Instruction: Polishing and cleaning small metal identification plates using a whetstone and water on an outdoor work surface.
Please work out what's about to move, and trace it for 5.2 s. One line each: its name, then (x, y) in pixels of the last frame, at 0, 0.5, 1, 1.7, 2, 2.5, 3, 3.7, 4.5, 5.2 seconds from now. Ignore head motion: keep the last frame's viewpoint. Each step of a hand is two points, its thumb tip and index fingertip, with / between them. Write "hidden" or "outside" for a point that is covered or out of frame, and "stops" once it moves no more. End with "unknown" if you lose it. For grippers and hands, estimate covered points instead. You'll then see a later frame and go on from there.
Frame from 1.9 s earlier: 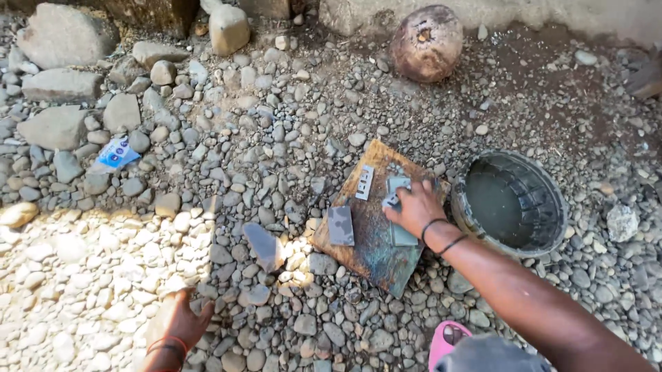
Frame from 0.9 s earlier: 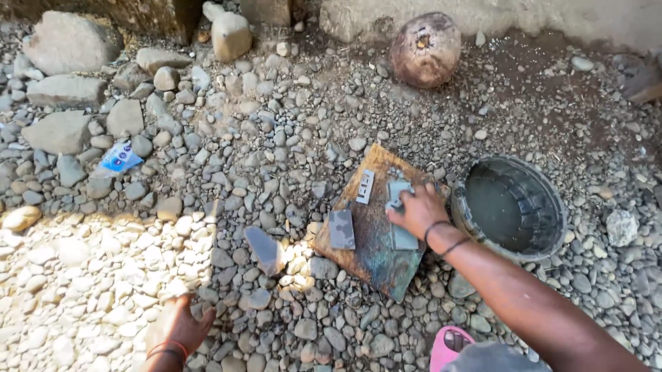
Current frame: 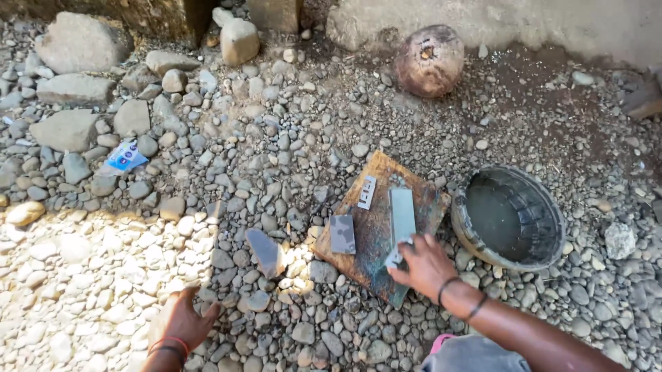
small slotted metal plate: (398, 254) (394, 214) (399, 253) (401, 251) (401, 236) (394, 223) (396, 221) (405, 219) (396, 245) (402, 241)
right hand: (389, 262)/(398, 235) (386, 229)/(400, 215) (390, 259)/(399, 231) (393, 258)/(403, 232) (396, 247)/(406, 226) (388, 237)/(402, 221) (391, 235)/(404, 218) (394, 234)/(407, 216) (389, 262)/(395, 234) (395, 257)/(404, 230)

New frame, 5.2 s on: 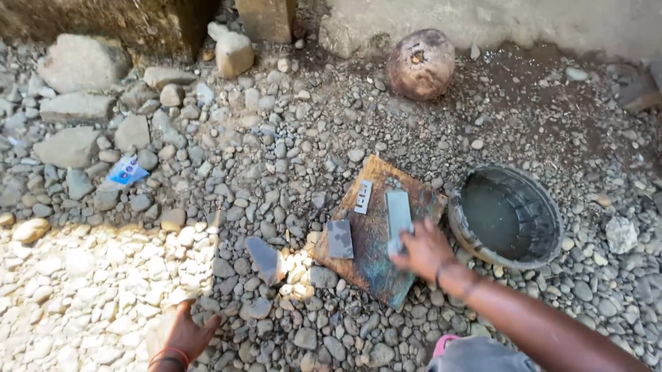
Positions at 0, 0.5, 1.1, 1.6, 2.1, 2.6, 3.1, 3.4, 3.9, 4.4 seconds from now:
small slotted metal plate: (397, 244) (403, 204) (411, 207) (411, 212) (408, 234) (391, 210) (390, 251) (391, 253) (391, 213) (389, 247)
right hand: (391, 260)/(400, 233) (392, 220)/(405, 208) (397, 222)/(413, 211) (401, 222)/(419, 210) (396, 247)/(410, 232) (382, 229)/(396, 218) (383, 260)/(391, 234) (384, 260)/(390, 232) (381, 230)/(395, 211) (384, 263)/(391, 236)

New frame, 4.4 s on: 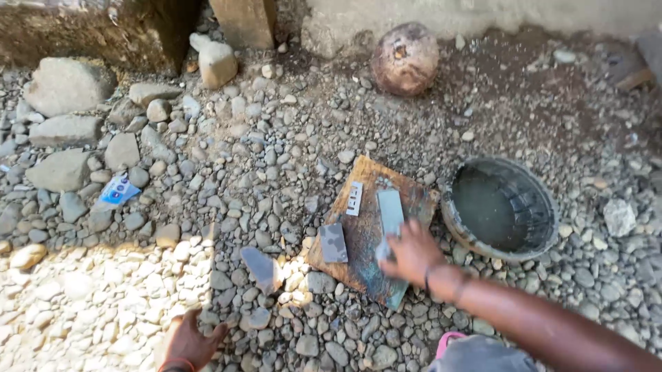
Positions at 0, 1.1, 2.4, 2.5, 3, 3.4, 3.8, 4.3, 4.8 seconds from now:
small slotted metal plate: (386, 247) (388, 252) (401, 232) (402, 234) (429, 211) (504, 258) (543, 285) (509, 223) (492, 193)
left hand: (224, 325)/(196, 310) (225, 325)/(194, 310) (223, 321)/(191, 308) (222, 317)/(191, 304) (349, 265)/(320, 222) (483, 291)/(470, 253) (527, 312)/(518, 284) (473, 292)/(452, 243) (457, 277)/(440, 241)
right hand: (382, 264)/(387, 235) (382, 273)/(393, 248) (392, 247)/(405, 227) (393, 252)/(405, 233) (465, 209)/(402, 200) (558, 250)/(438, 233) (603, 276)/(480, 251) (495, 194)/(494, 185) (483, 204)/(497, 191)

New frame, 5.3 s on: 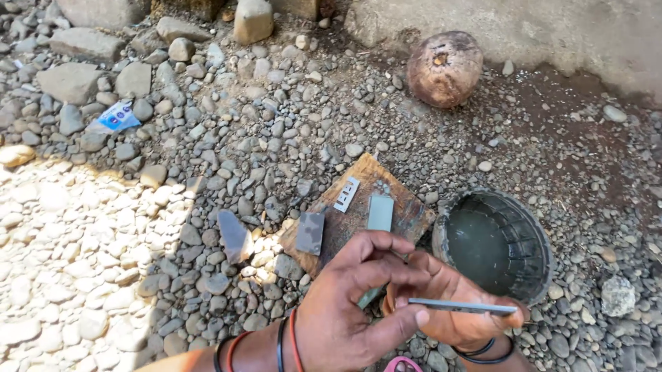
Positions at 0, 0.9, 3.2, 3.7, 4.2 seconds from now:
small slotted metal plate: (462, 307) (483, 335) (431, 336) (430, 336) (474, 329)
left hand: (421, 322)/(420, 277) (433, 349)/(435, 336) (429, 355)/(452, 332) (435, 357)/(457, 317) (421, 343)/(429, 317)
right hand: (519, 313)/(401, 263) (531, 334)/(440, 299) unknown

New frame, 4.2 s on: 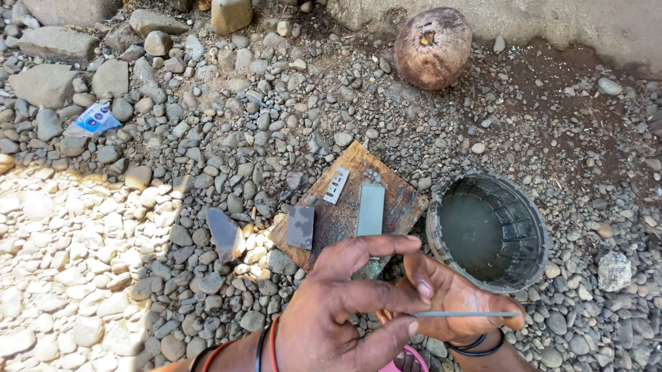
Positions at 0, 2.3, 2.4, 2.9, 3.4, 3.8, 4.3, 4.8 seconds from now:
small slotted metal plate: (462, 314) (464, 350) (468, 355) (473, 352) (490, 217) (480, 209) (367, 227) (358, 228)
left hand: (406, 332)/(414, 305) (423, 358)/(428, 294) (425, 357)/(429, 295) (434, 355)/(435, 295) (368, 270)/(364, 207) (348, 264)/(338, 247) (281, 245)/(270, 234) (228, 264)/(222, 254)

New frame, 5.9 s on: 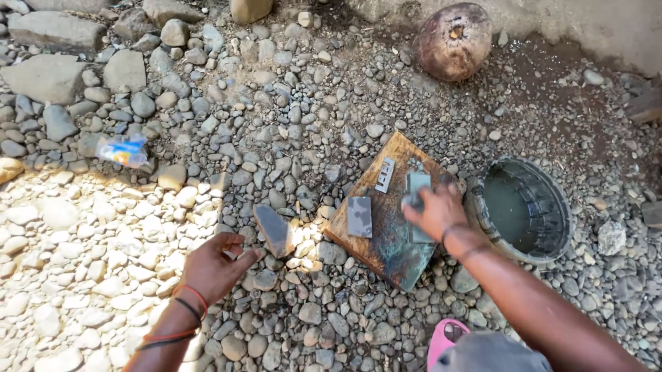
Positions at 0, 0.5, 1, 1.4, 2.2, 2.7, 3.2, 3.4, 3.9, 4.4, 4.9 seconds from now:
small slotted metal plate: (412, 200) (413, 234) (413, 190) (410, 202) (409, 239) (409, 196) (410, 239) (410, 195) (406, 238) (406, 201) (411, 213)
left hand: (257, 257)/(239, 246) (258, 258)/(236, 247) (260, 258)/(238, 246) (240, 262)/(218, 251) (244, 259)/(221, 247) (248, 263)/(222, 252) (247, 263)/(223, 249) (244, 263)/(219, 251) stops
right hand: (404, 215)/(421, 200) (403, 235)/(417, 222) (403, 210)/(419, 196) (400, 223)/(415, 211) (400, 245)/(413, 226) (400, 212)/(415, 202) (403, 240)/(416, 221) (400, 209)/(415, 197) (398, 239)/(411, 220) (396, 220)/(410, 205) (407, 218)/(419, 201)

